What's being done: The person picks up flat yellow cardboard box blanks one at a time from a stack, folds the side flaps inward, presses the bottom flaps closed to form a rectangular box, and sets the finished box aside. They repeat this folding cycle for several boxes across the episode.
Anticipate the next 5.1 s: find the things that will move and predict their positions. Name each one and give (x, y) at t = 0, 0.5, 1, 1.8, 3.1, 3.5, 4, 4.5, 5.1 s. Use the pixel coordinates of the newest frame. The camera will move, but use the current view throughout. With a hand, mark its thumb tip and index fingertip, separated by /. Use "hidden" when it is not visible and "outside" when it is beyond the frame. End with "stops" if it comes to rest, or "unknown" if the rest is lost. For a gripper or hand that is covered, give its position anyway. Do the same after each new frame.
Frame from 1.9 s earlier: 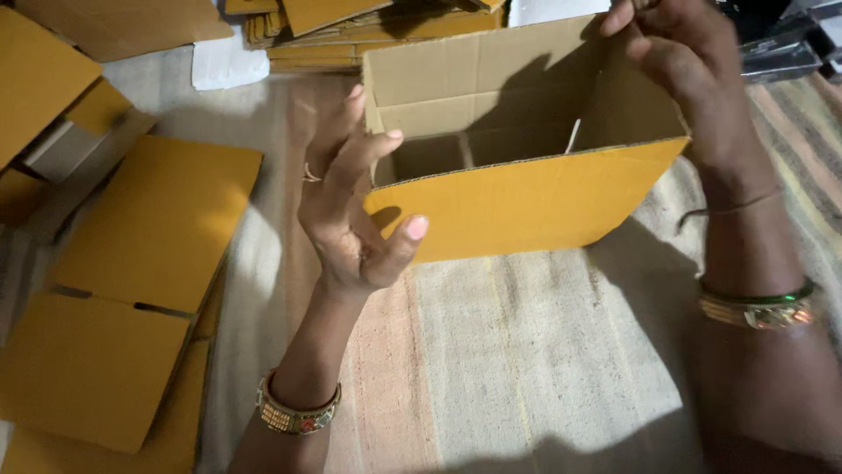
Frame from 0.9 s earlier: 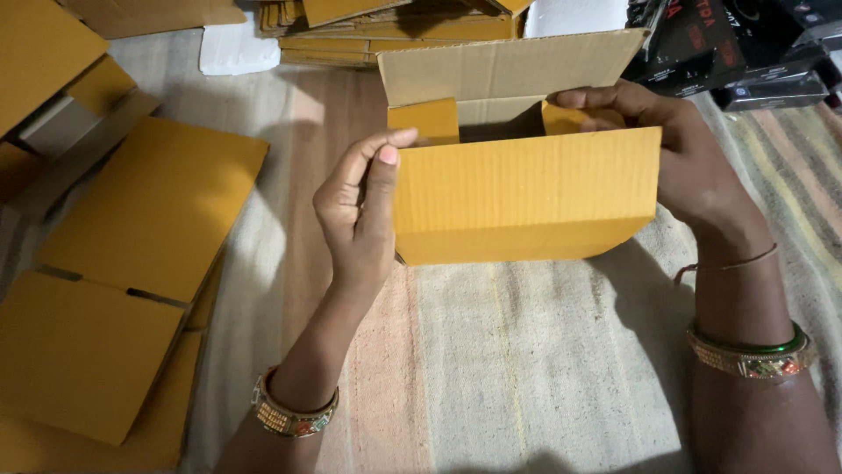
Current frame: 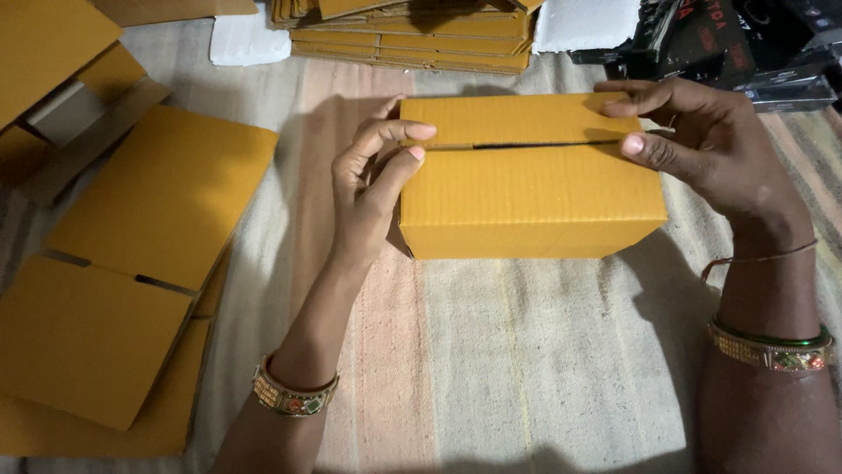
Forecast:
left hand: (418, 152)/(425, 137) (427, 154)/(430, 146) (433, 158)/(434, 144) (408, 156)/(431, 138) (516, 176)/(490, 124) (541, 158)/(522, 85) (522, 150)/(490, 82) (526, 143)/(468, 78) (533, 150)/(466, 81)
right hand: (622, 142)/(615, 119) (611, 145)/(609, 111) (473, 211)/(465, 151) (581, 156)/(600, 158) (574, 139)/(577, 130) (566, 152)/(577, 136) (538, 136)/(543, 88) (572, 110)/(570, 89) (562, 113)/(564, 96)

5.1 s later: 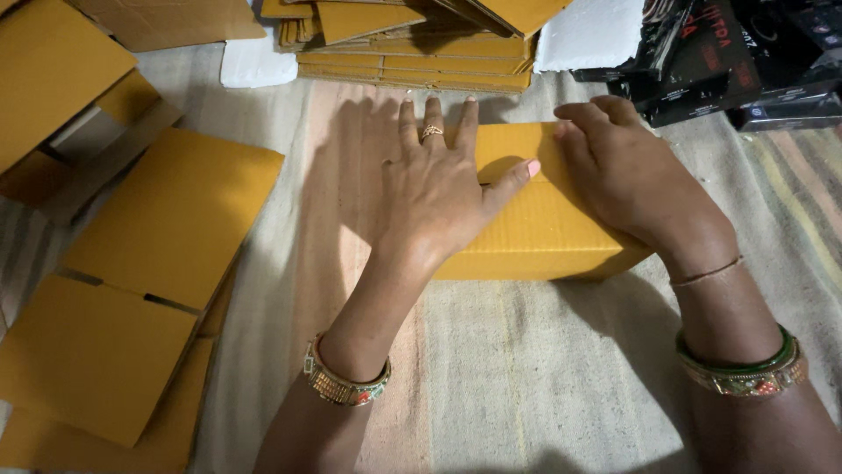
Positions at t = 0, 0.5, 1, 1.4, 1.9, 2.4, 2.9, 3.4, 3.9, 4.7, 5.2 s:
left hand: (532, 167)/(466, 99) (508, 141)/(474, 94) (516, 142)/(479, 87) (509, 148)/(475, 94) (511, 174)/(479, 103) (442, 176)/(465, 106) (434, 175)/(426, 174) (424, 174)/(417, 178) (427, 172)/(416, 187) (427, 168)/(430, 171) (434, 164)/(437, 178)
right hand: (560, 130)/(564, 112) (553, 133)/(561, 117) (569, 130)/(570, 111) (559, 135)/(565, 111) (564, 174)/(570, 110) (613, 163)/(584, 118) (613, 159)/(630, 113) (604, 166)/(618, 136) (610, 165)/(623, 139) (609, 163)/(620, 133) (610, 159)/(623, 130)

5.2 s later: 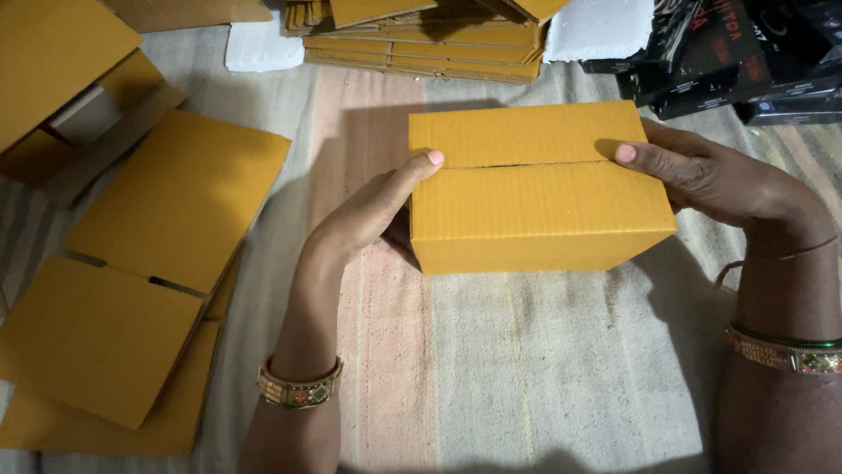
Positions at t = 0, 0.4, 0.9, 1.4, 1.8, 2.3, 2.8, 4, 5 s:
yellow cardboard box: (537, 186) (537, 185) (538, 186) (540, 186) (539, 189) (549, 135) (545, 178) (545, 182) (536, 194)
left hand: (441, 153)/(442, 169) (433, 156)/(440, 172) (430, 160)/(436, 179) (435, 163)/(443, 170) (437, 171)/(454, 163) (493, 255)/(514, 187) (492, 282)/(518, 225) (554, 274)/(527, 235) (447, 180)/(441, 178)
right hand: (618, 151)/(630, 123) (619, 149)/(632, 125) (617, 150)/(631, 125) (621, 151)/(633, 126) (621, 156)/(628, 125) (757, 56)/(629, 54) (646, 110)/(636, 91) (640, 127)/(608, 138) (579, 155)/(587, 103)

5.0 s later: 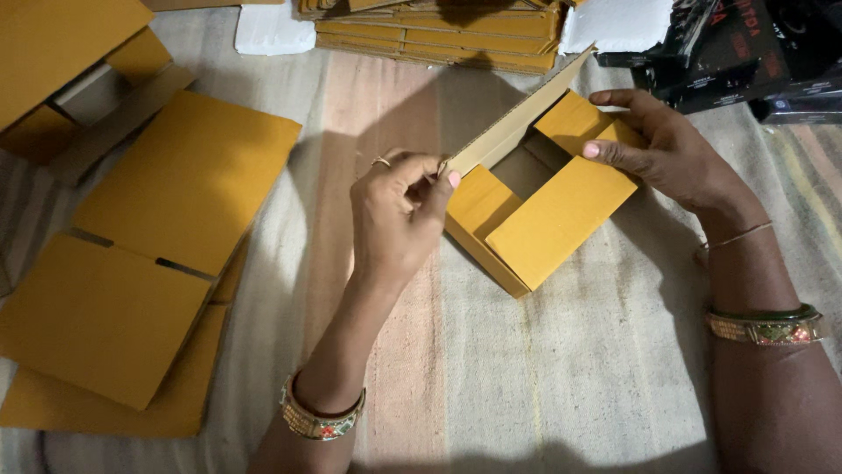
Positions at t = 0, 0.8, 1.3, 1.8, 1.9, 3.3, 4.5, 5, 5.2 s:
yellow cardboard box: (542, 188) (542, 190) (525, 204) (517, 205) (517, 205) (517, 207) (517, 204) (516, 200) (517, 196)
left hand: (456, 171)/(450, 169) (526, 224)/(474, 144) (524, 288)/(505, 168) (509, 287)/(493, 199) (510, 290)/(494, 199) (523, 289)/(510, 182) (533, 283)/(495, 169) (540, 249)/(477, 159) (507, 203)/(429, 143)
right hand: (586, 152)/(595, 100) (584, 154)/(593, 109) (582, 176)/(602, 159) (593, 146)/(584, 131) (602, 150)/(588, 131) (589, 155)/(578, 136) (580, 158)/(584, 137) (551, 150)/(582, 174) (552, 146)/(572, 170)

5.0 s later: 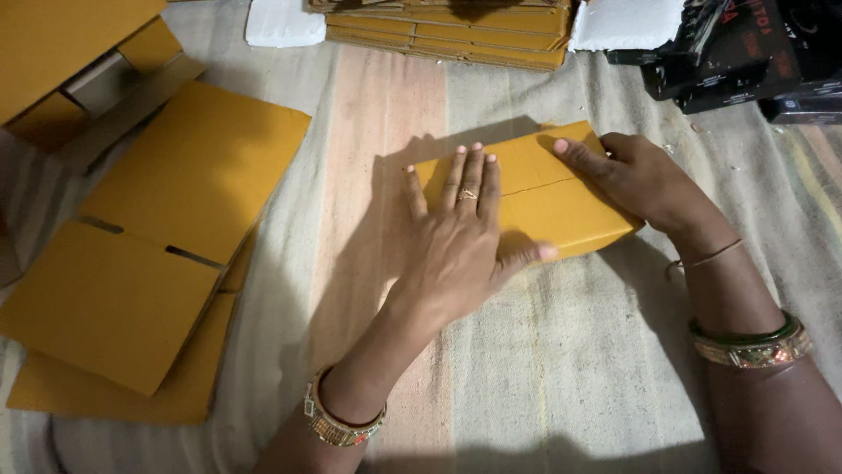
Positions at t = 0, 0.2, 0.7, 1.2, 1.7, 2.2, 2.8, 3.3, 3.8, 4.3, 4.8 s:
yellow cardboard box: (524, 196) (524, 193) (522, 160) (529, 157) (525, 164) (517, 164) (518, 154) (519, 151) (509, 156) (511, 152) (514, 148)
left hand: (547, 245)/(485, 154) (515, 199)/(438, 138) (495, 177)/(372, 102) (482, 184)/(459, 139) (467, 191)/(448, 144) (461, 182)/(443, 144) (466, 175)/(444, 134) (596, 212)/(616, 54) (590, 205)/(599, 67) (589, 203)/(598, 67) (584, 205)/(563, 65)
right hand: (559, 146)/(589, 172) (560, 143)/(579, 168) (596, 110)/(582, 92) (644, 81)/(619, 34) (649, 79)/(596, 73) (620, 90)/(589, 72) (627, 80)/(603, 63) (630, 74)/(605, 58) (622, 76)/(599, 61) stops

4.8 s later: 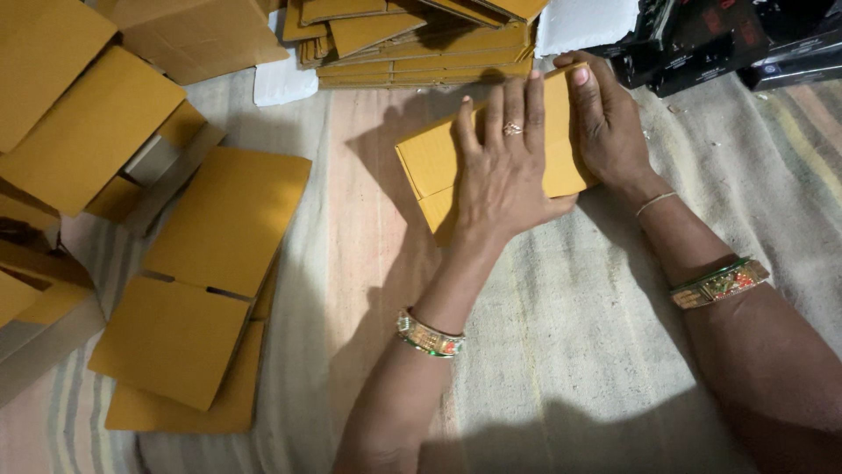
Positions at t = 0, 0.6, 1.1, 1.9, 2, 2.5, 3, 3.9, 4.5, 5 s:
yellow cardboard box: (497, 155) (502, 156) (514, 157) (505, 150) (506, 151) (509, 151) (512, 151) stops
left hand: (576, 197)/(525, 73) (494, 221)/(411, 117) (463, 186)/(448, 151) (455, 174)/(445, 149) (454, 176)/(444, 151) (455, 178)/(445, 153) (458, 177)/(447, 151) stops
right hand: (580, 72)/(561, 62) (583, 71)/(561, 63) (590, 69)/(569, 68) (455, 177)/(434, 127) (460, 171)/(436, 124) (506, 123)/(491, 81) (551, 89)/(540, 62) (590, 75)/(575, 50) stops

